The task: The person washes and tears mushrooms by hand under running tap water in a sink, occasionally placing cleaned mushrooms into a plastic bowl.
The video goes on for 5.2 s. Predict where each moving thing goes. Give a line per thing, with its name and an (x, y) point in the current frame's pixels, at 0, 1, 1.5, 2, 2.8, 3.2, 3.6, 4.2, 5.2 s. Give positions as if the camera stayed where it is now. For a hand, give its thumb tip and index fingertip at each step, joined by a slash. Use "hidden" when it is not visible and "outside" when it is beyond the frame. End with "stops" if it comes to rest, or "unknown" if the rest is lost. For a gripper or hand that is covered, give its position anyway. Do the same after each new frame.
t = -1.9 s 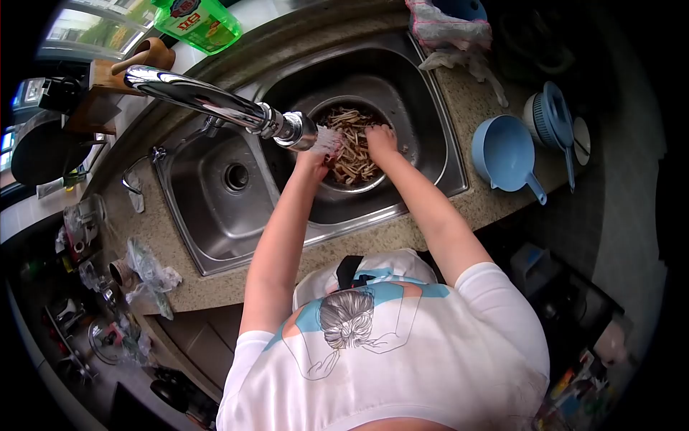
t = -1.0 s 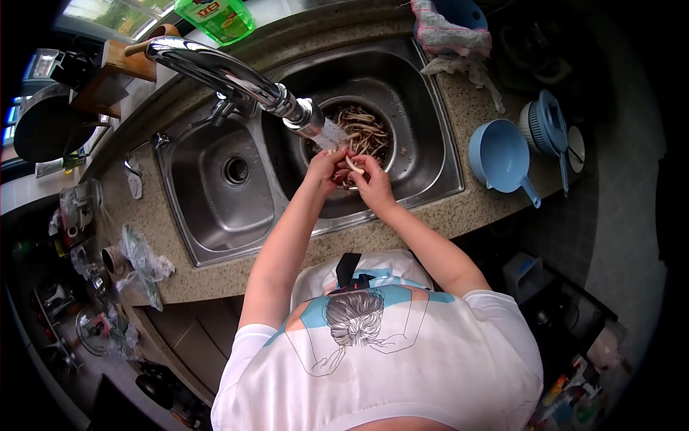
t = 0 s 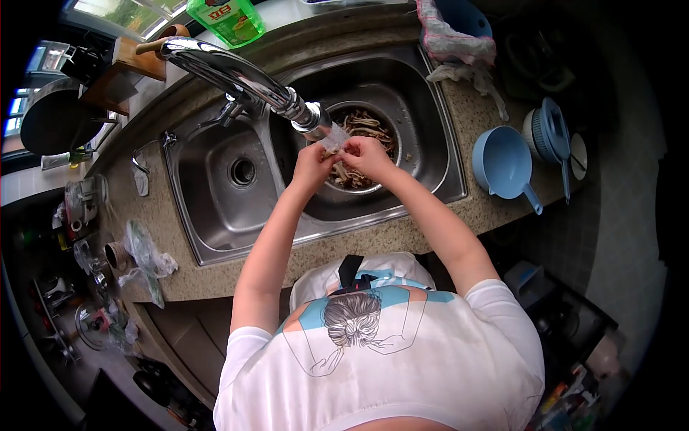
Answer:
bunch of long-stemmed mushrooms: (328, 159) (331, 160) (310, 151) (309, 149) (371, 136) (503, 146) (498, 160) stops
left hand: (339, 156)/(335, 150) (337, 137)/(337, 138) (318, 133)/(317, 131) (315, 135)/(314, 129) (396, 131)/(395, 133) (534, 146)/(530, 147) (509, 141)/(508, 137) (320, 146)/(326, 141) (328, 155)/(332, 152)
right hand: (341, 153)/(341, 154) (390, 164)/(395, 160) (333, 156)/(328, 150) (344, 149)/(338, 145) (412, 184)/(407, 178) (412, 189)/(410, 187) (412, 189)/(406, 185) (377, 175)/(368, 170) (337, 157)/(335, 152)

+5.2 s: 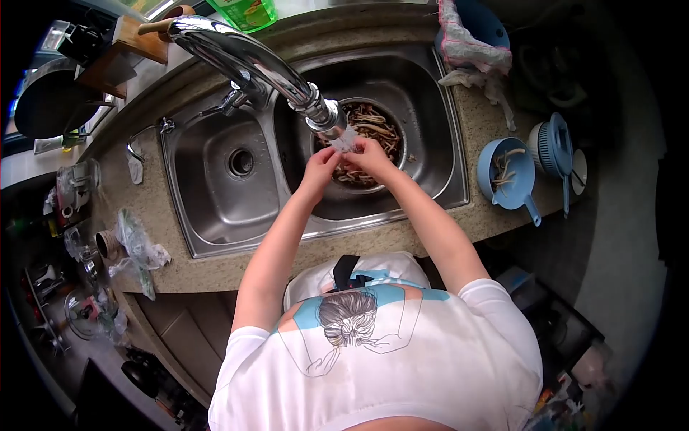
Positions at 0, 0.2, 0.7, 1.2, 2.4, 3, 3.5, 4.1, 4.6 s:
left hand: (334, 152)/(338, 149) (358, 150)/(360, 149) (354, 158)/(350, 159) (348, 155)/(349, 159) (347, 132)/(352, 135) (346, 128)/(344, 127) (340, 154)/(339, 145) (352, 163)/(353, 164) (351, 169)/(352, 166)
right hand: (344, 155)/(342, 150) (358, 152)/(353, 145) (353, 160)/(354, 154) (356, 153)/(355, 150) (413, 179)/(411, 179) (337, 173)/(339, 169) (351, 157)/(351, 154) (355, 161)/(351, 158) (355, 173)/(353, 168)

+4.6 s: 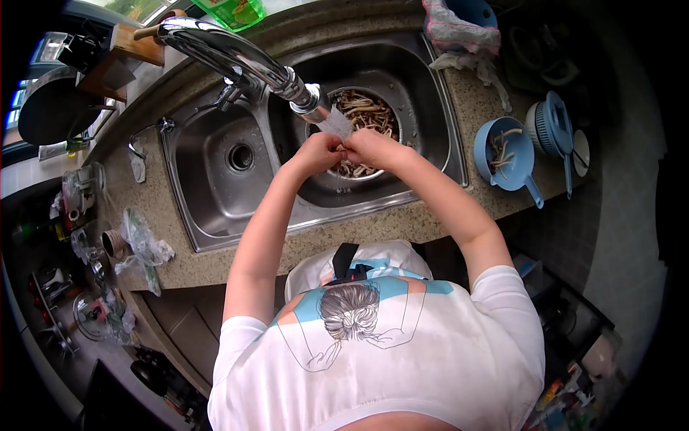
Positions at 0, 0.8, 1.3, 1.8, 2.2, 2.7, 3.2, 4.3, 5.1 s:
bunch of long-stemmed mushrooms: (338, 149) (344, 150) (339, 132) (332, 134) (323, 139) (332, 142) stops
left hand: (344, 155)/(345, 152) (344, 155)/(345, 149) (342, 117)/(343, 117) (331, 108)/(334, 118) (326, 130)/(326, 133) (344, 153)/(340, 155) stops
right hand: (346, 158)/(345, 154) (349, 152)/(349, 161) (402, 163)/(407, 164) (343, 168)/(340, 166) (344, 138)/(343, 139) (346, 146)/(343, 146) (346, 151)/(348, 146) (346, 146)/(346, 145) (348, 145)/(344, 146)

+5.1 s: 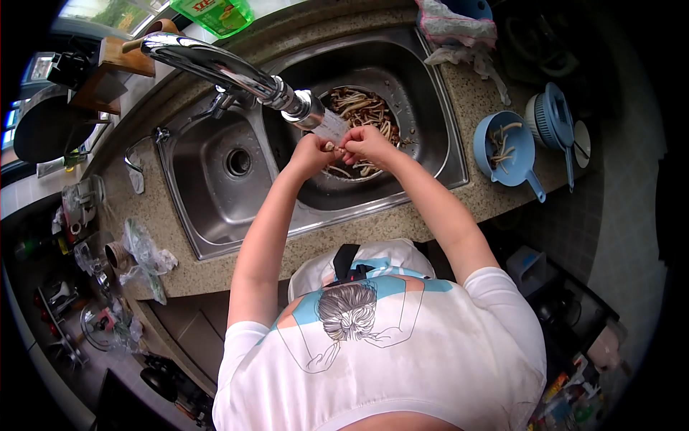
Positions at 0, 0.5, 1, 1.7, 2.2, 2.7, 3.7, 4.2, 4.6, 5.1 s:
bunch of long-stemmed mushrooms: (331, 148) (336, 150) (340, 145) (331, 142) (322, 142) (327, 142) (329, 137) (314, 144) (308, 149) (315, 143)
left hand: (339, 155)/(334, 158) (339, 156)/(334, 152) (344, 153)/(337, 152) (336, 126)/(336, 126) (332, 143)/(332, 138) (340, 146)/(336, 141) (333, 116)/(335, 113) (317, 122)/(316, 118) (318, 138)/(315, 142) (331, 137)/(323, 136)
right hand: (345, 147)/(341, 148) (343, 159)/(346, 156) (355, 137)/(356, 137) (390, 160)/(389, 158) (346, 170)/(352, 167) (342, 149)/(345, 147) (410, 164)/(410, 163) (331, 159)/(333, 152) (337, 145)/(335, 144) (336, 137)/(332, 139)

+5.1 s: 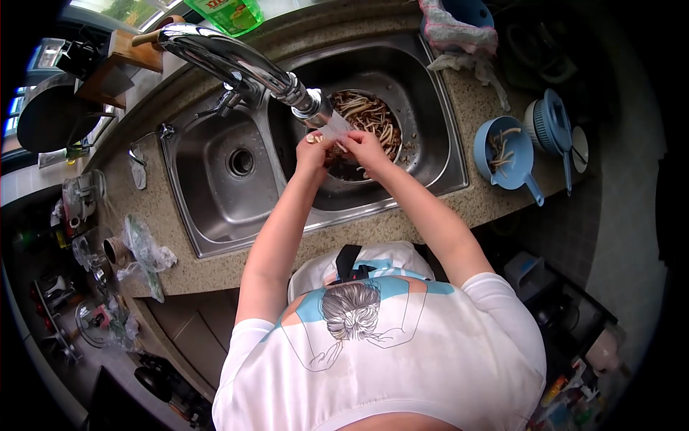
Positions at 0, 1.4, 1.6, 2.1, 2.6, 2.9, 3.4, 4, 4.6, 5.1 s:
bunch of long-stemmed mushrooms: (320, 143) (329, 142) (331, 143) (322, 143) (314, 146) (323, 148) (328, 150) (322, 144) (299, 142) (326, 133)
left hand: (336, 138)/(328, 136) (339, 149)/(336, 141) (340, 150)/(337, 149) (324, 129)/(326, 128) (325, 139)/(321, 145) (338, 144)/(334, 148) (343, 154)/(341, 158) (328, 115)/(330, 115) (298, 123)/(302, 126) (329, 113)/(330, 113)
right hand: (340, 138)/(336, 140) (337, 145)/(342, 141) (339, 136)/(340, 140) (335, 176)/(338, 170) (330, 152)/(332, 155) (343, 151)/(342, 151) (349, 146)/(352, 147) (349, 182)/(349, 172) (337, 130)/(332, 130) (389, 153)/(388, 152)

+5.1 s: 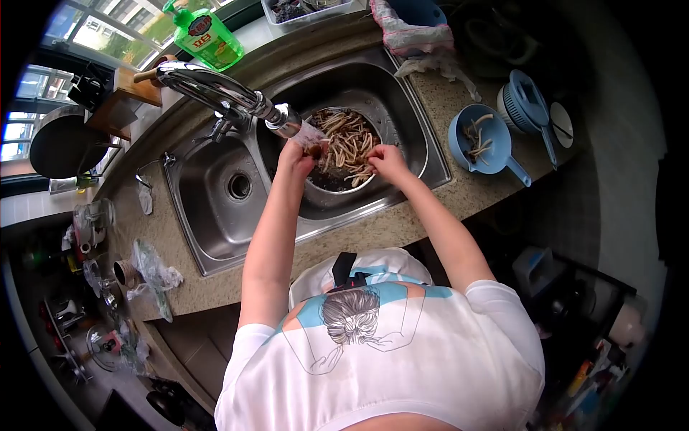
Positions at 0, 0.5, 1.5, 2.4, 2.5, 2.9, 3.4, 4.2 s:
bunch of long-stemmed mushrooms: (311, 150) (332, 151) (481, 148) stops
long-stemmed mushroom: hidden hidden hidden (319, 165) (323, 161) (321, 144) (315, 149) (309, 153)
left hand: (307, 128)/(308, 128) (330, 134)/(335, 136) (347, 119)/(353, 116) (317, 168)/(317, 163) (322, 161)/(324, 159) (321, 140)/(323, 144) (317, 153)/(317, 157) (313, 147)/(316, 154)
right hand: (367, 158)/(366, 158) (402, 176)/(402, 175) (398, 174)/(397, 176) (320, 175)/(326, 177) (321, 170)/(325, 172) (327, 137)/(325, 131) (319, 154)/(320, 148) (334, 158)/(336, 158)

